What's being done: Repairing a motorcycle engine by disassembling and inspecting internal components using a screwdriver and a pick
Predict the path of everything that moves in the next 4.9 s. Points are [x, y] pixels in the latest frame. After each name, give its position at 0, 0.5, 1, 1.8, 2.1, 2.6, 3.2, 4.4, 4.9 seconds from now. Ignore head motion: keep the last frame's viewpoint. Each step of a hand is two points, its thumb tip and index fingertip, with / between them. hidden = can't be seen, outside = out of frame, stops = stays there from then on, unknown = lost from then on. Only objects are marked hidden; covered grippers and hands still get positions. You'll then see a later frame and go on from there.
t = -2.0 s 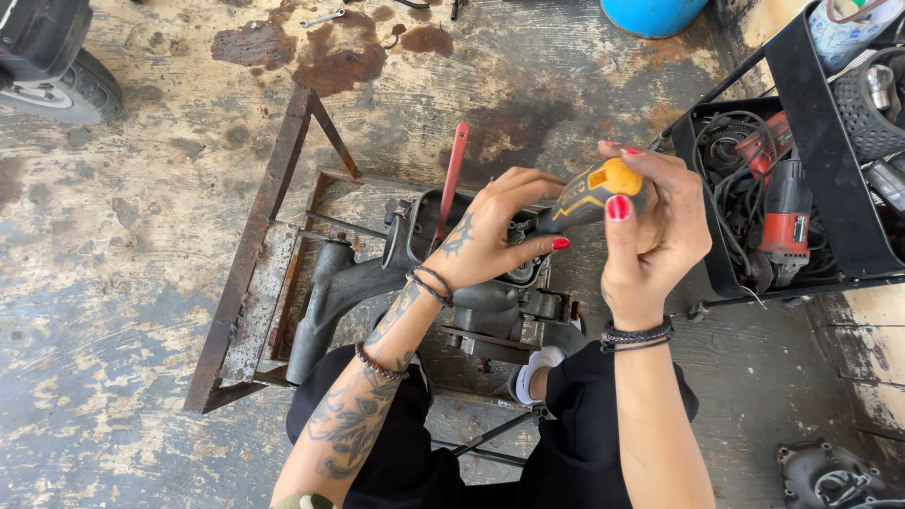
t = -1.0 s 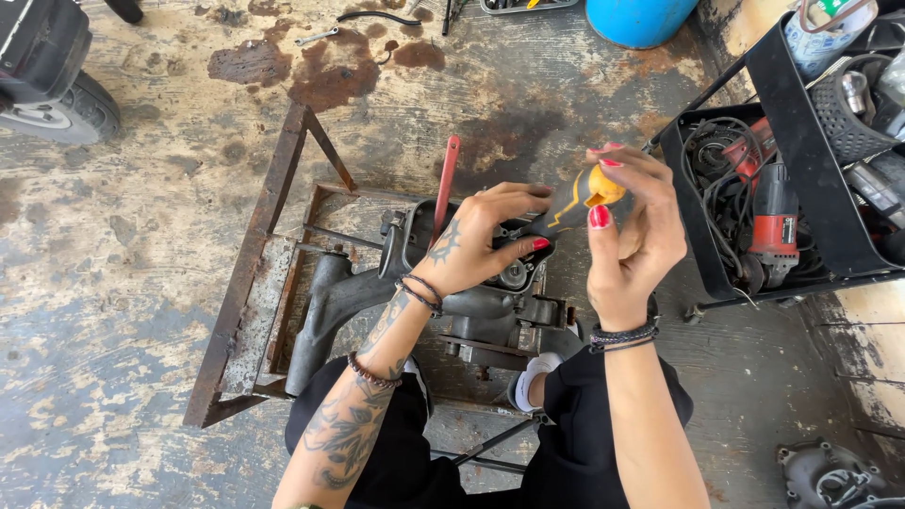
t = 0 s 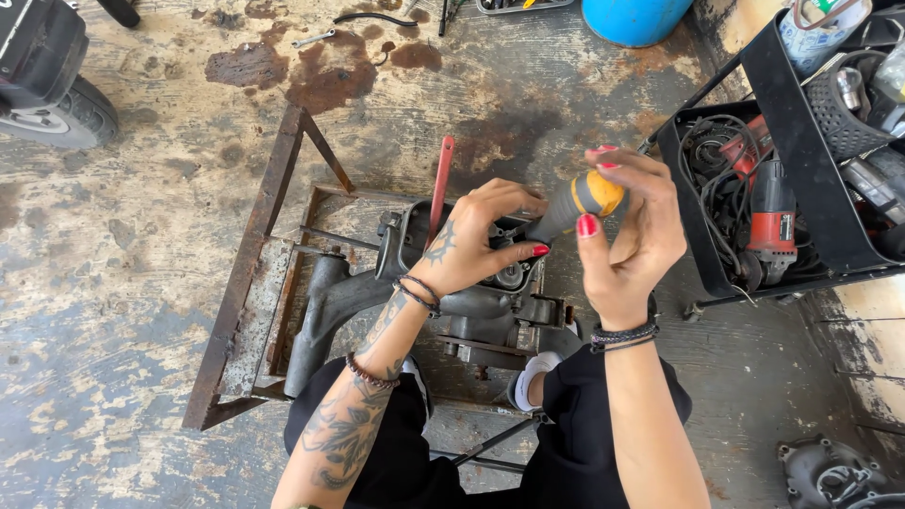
yellow and grey screwdriver: [566, 209] [567, 211] [560, 208] [443, 168] [443, 172] [444, 176] [438, 176] [408, 178] [438, 169]
small brass-coloured bolt: hidden hidden hidden hidden hidden hidden [541, 237] [611, 385] [624, 360]
left hand: [548, 249]/[547, 215] [547, 251]/[548, 214] [543, 246]/[544, 212] [494, 179]/[489, 155] [494, 181]/[491, 158] [493, 180]/[492, 159] [487, 179]/[486, 158] [473, 182]/[461, 161] [471, 173]/[452, 155]
right hand: [574, 209]/[601, 170] [561, 209]/[606, 172] [599, 212]/[621, 161] [517, 251]/[523, 250] [514, 251]/[523, 249] [516, 248]/[521, 248] [561, 240]/[560, 230] [627, 375]/[612, 370] [642, 358]/[634, 354]

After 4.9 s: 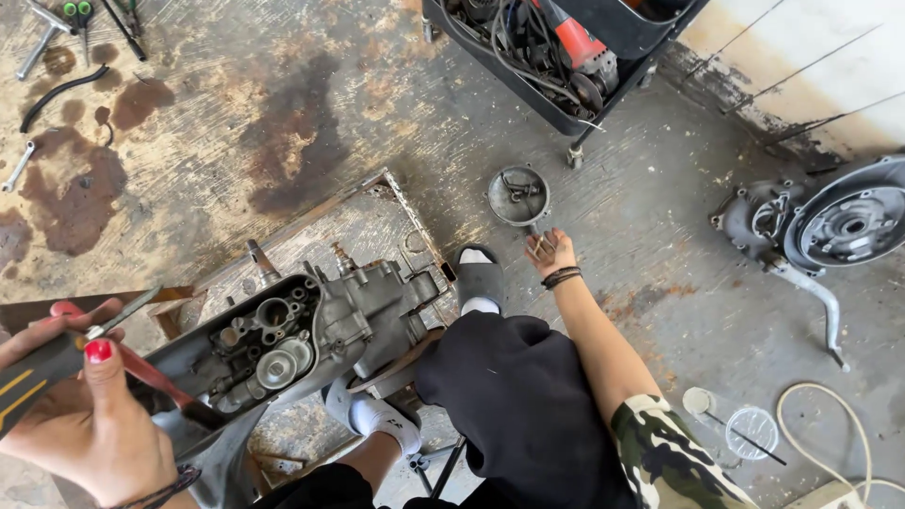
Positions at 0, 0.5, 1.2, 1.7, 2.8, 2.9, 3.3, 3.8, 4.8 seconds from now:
yellow and grey screwdriver: [35, 373] [46, 371] [62, 362] [146, 383] [221, 319] [222, 320] [237, 318] [236, 317] [209, 324]
small brass-coloured bolt: [540, 246] [515, 192] [515, 192] hidden hidden hidden hidden hidden hidden
left hand: [97, 331]/[54, 331] [113, 330]/[63, 323] [179, 327]/[137, 301] [245, 353]/[220, 321] [262, 342]/[242, 311] [261, 344]/[241, 312] [264, 347]/[242, 311] [251, 343]/[233, 306] [250, 353]/[236, 312]
right hand: [554, 232]/[548, 229] [561, 222]/[551, 225] [522, 98]/[487, 71] [41, 495]/outside [164, 386]/[130, 314] [167, 383]/[138, 314] [182, 378]/[171, 312] [186, 383]/[157, 304] [152, 371]/[148, 334]

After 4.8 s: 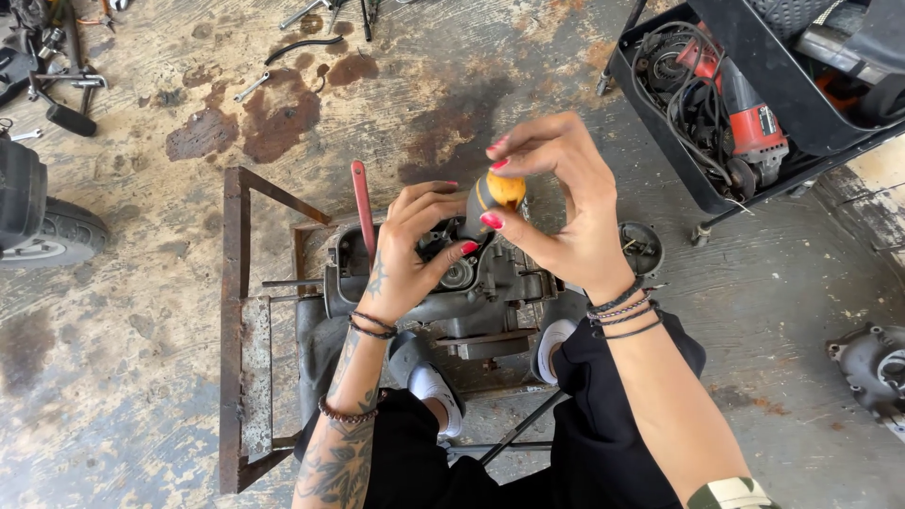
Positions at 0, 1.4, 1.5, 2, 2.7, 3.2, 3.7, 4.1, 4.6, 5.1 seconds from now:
yellow and grey screwdriver: [491, 202] [474, 207] [475, 205] [469, 205] [473, 197] [474, 206] [471, 207] [470, 210] [474, 204] [482, 211]
right hand: [492, 201]/[500, 178] [466, 216]/[482, 182] [472, 204]/[490, 175] [471, 204]/[477, 169] [469, 197]/[482, 166] [475, 208]/[472, 179] [462, 212]/[467, 181] [468, 213]/[470, 182] [465, 211]/[476, 184] [480, 206]/[485, 191]

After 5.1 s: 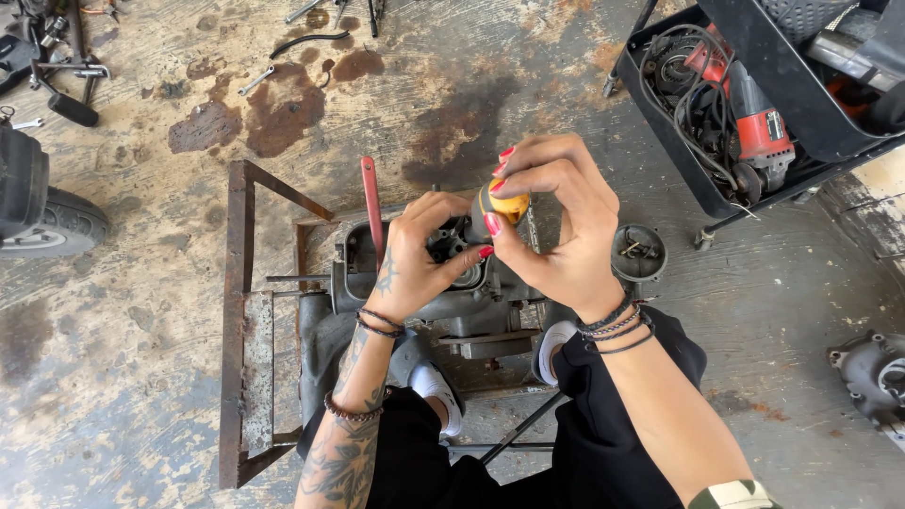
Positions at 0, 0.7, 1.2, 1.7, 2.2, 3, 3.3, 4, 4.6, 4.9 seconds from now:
yellow and grey screwdriver: [495, 209] [514, 215] [500, 201] [498, 208] [497, 204] [493, 205] [491, 213] [488, 207] [494, 204] [432, 167]
left hand: [490, 244]/[478, 218] [495, 249]/[481, 220] [484, 240]/[478, 211] [491, 244]/[479, 215] [492, 243]/[482, 211] [487, 243]/[482, 207] [499, 236]/[494, 205] [488, 233]/[481, 203] [494, 239]/[478, 205] [468, 213]/[437, 187]
right hand: [495, 204]/[501, 189] [468, 220]/[501, 154] [502, 195]/[517, 168] [508, 204]/[512, 178] [500, 200]/[517, 179] [505, 200]/[505, 172] [473, 201]/[494, 177] [493, 187]/[512, 160] [537, 178]/[514, 134] [491, 206]/[492, 202]

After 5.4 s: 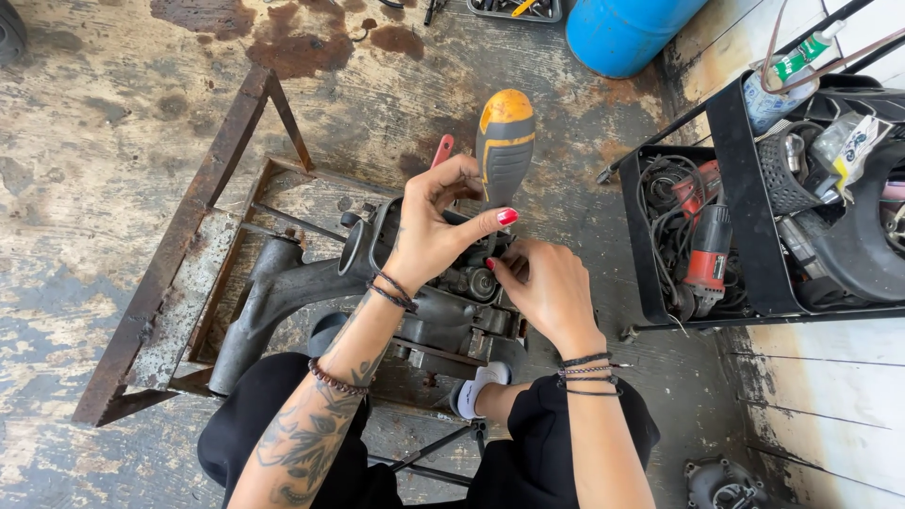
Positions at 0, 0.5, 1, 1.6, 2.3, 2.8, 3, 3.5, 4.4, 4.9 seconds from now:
yellow and grey screwdriver: [503, 161] [502, 160] [510, 164] [507, 164] [509, 165] [507, 163] [497, 155] [480, 159] [473, 186] [481, 182]
left hand: [516, 213]/[498, 190] [517, 212]/[500, 187] [516, 214]/[500, 190] [514, 213]/[500, 189] [516, 214]/[502, 189] [513, 213]/[501, 186] [503, 206]/[488, 177] [482, 203]/[471, 174] [480, 211]/[479, 137] [478, 211]/[489, 127]
right hand: [496, 261]/[505, 266] [495, 262]/[505, 259] [500, 266]/[503, 261] [500, 267]/[503, 264] [497, 263]/[503, 265] [498, 265]/[506, 262] [500, 265]/[504, 266] [499, 261]/[503, 266] [539, 245]/[538, 243] [540, 239]/[536, 235]

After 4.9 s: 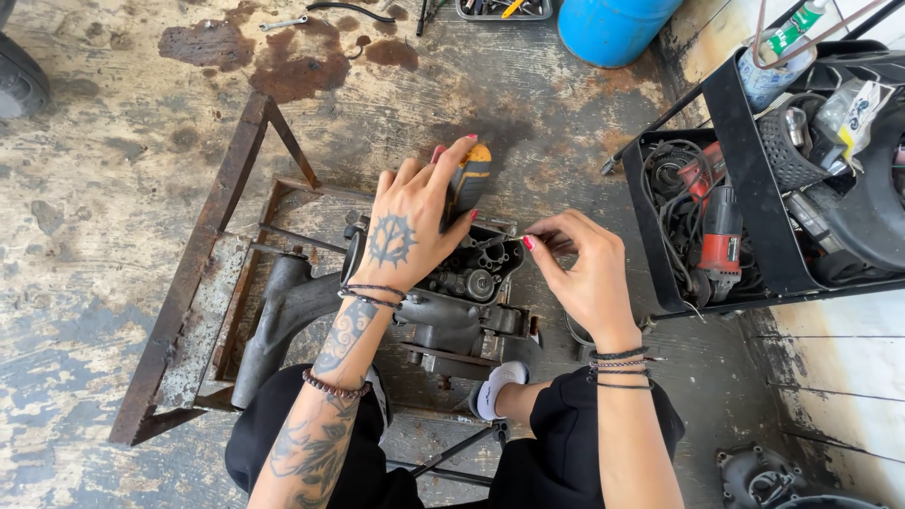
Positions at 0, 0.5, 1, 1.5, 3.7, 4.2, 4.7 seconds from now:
small brass-coloured bolt: [522, 238] [520, 231] [528, 222] [527, 217] [569, 240] [577, 245] [583, 229]
left hand: [469, 215]/[470, 133] [462, 219]/[463, 130] [450, 180]/[420, 114] [424, 217]/[414, 137] unknown
right hand: [532, 237]/[527, 234] [532, 231]/[530, 229] [540, 223]/[540, 222] [537, 219]/[536, 217] [586, 234]/[577, 231] [593, 238]/[583, 237] [601, 221]/[591, 218]

